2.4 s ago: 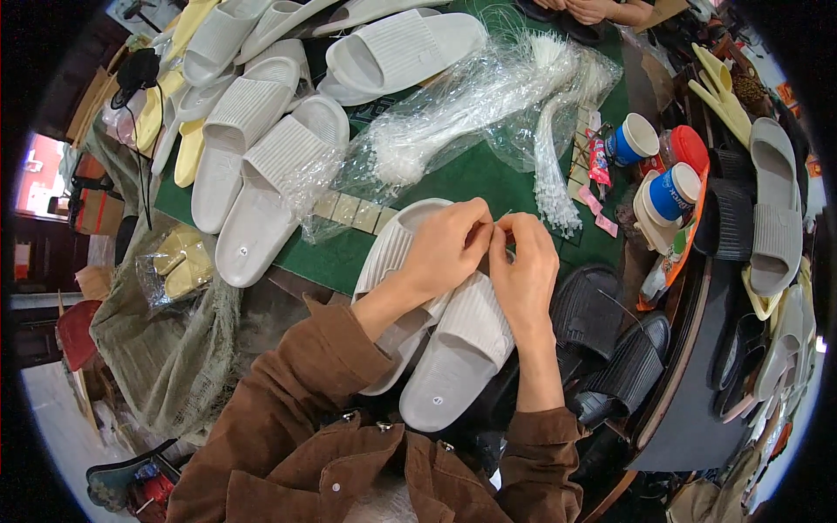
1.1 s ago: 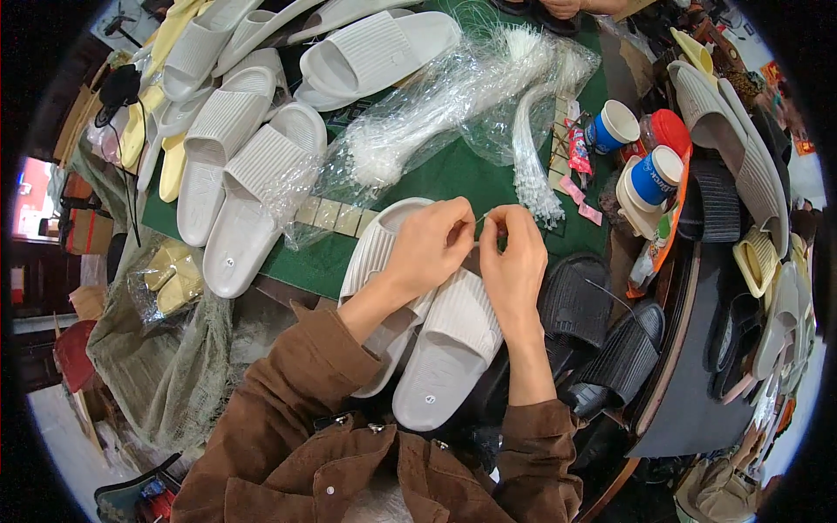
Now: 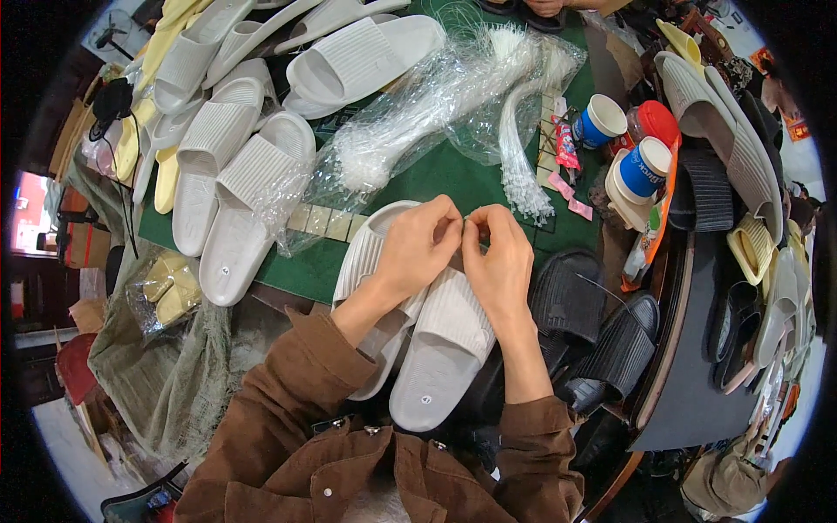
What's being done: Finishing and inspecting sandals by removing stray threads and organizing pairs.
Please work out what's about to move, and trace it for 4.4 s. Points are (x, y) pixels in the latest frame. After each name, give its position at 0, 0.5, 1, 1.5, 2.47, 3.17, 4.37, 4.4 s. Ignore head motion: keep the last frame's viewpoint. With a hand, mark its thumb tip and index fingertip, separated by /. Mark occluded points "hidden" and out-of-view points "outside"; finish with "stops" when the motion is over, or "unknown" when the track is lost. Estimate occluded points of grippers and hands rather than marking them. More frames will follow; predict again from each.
right hand: (470, 227)/(477, 226) (472, 225)/(479, 221) (479, 223)/(486, 221) (477, 225)/(482, 223) (488, 217)/(490, 211) (489, 216)/(493, 213) (477, 223)/(479, 222) (476, 223)/(478, 222)

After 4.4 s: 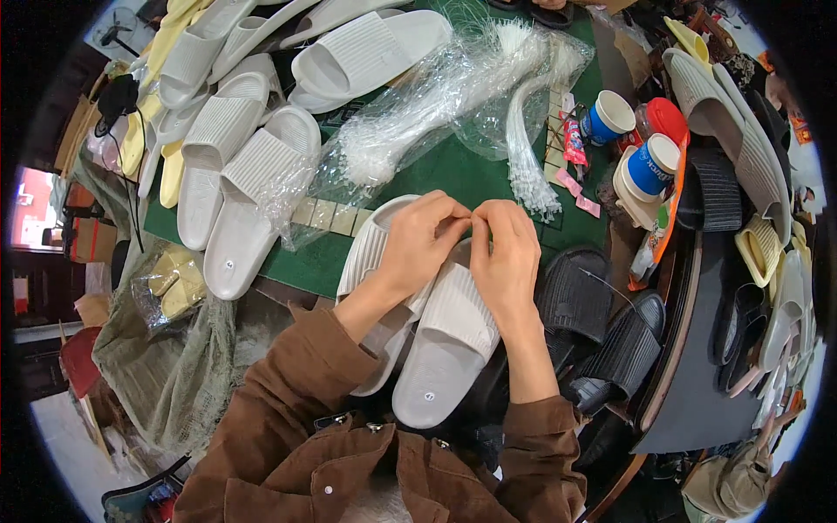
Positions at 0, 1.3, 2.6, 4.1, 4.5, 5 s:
right hand: (482, 219)/(484, 217) (486, 218)/(494, 214) (515, 204)/(516, 205) (492, 209)/(497, 218) (491, 211)/(498, 220) (481, 216)/(489, 222)

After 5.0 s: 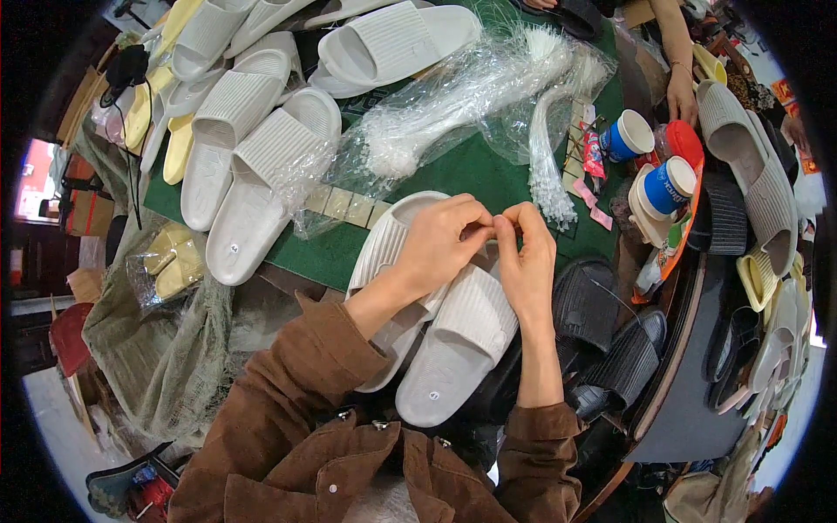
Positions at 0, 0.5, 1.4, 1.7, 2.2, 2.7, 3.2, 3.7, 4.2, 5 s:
right hand: (500, 219)/(507, 225) (507, 215)/(511, 225) (507, 214)/(512, 225) (505, 217)/(510, 225) (514, 212)/(511, 227) (501, 217)/(506, 224) (518, 211)/(520, 219) (503, 216)/(508, 221) (504, 218)/(507, 224) (513, 213)/(519, 216)

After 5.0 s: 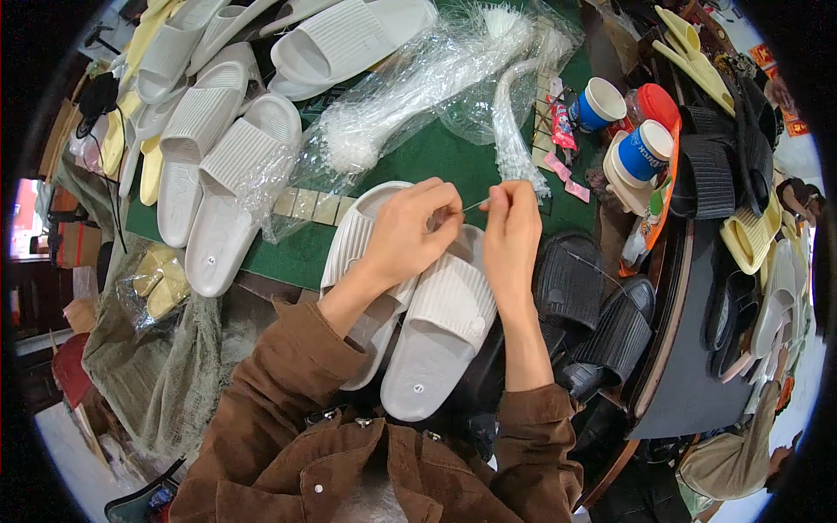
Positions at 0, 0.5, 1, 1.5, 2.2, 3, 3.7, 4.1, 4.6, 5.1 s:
thin translucent plastic tie: (473, 205) (460, 209) (465, 209) (457, 209) (466, 208) (473, 207) (485, 201) (477, 194) (481, 197) (460, 211)
left hand: (456, 218)/(451, 212) (454, 214)/(449, 209) (457, 214)/(445, 214) (453, 214)/(446, 213) (457, 216)/(450, 212) (457, 217)/(454, 214) (465, 215)/(469, 192) (448, 215)/(452, 201) (449, 213)/(449, 207) (435, 204)/(437, 202)
right hand: (481, 195)/(487, 197) (468, 202)/(473, 202) (475, 197)/(481, 199) (467, 201)/(472, 202) (477, 198)/(484, 201) (493, 193)/(495, 198) (526, 181)/(512, 191) (520, 174)/(505, 185) (526, 177)/(515, 184) (524, 190)/(506, 195)

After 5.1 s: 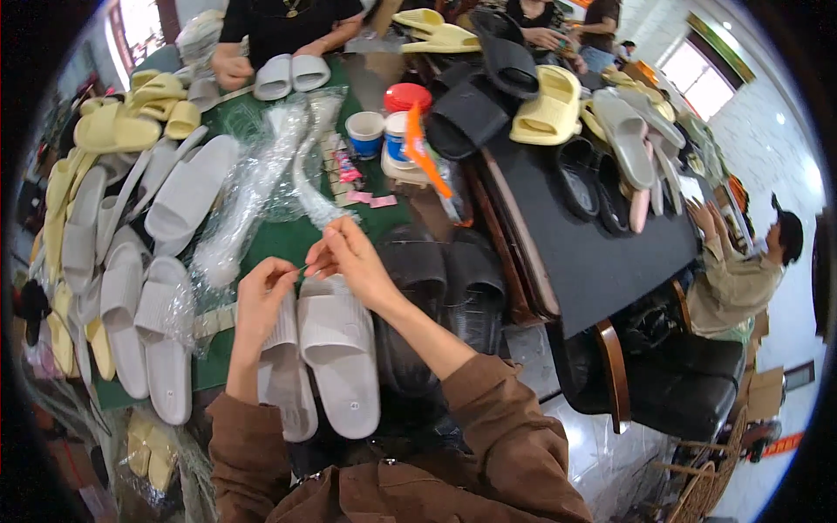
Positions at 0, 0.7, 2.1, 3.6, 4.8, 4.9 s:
left hand: (289, 276)/(291, 274) (290, 263)/(293, 262) (301, 275)/(304, 270) (304, 281)/(301, 279) (311, 288)/(310, 284) (312, 290)/(310, 284)
right hand: (329, 227)/(324, 239) (330, 230)/(322, 235) (327, 260)/(326, 256) (318, 271)/(317, 264) (321, 275)/(324, 269) (321, 277)/(323, 271)

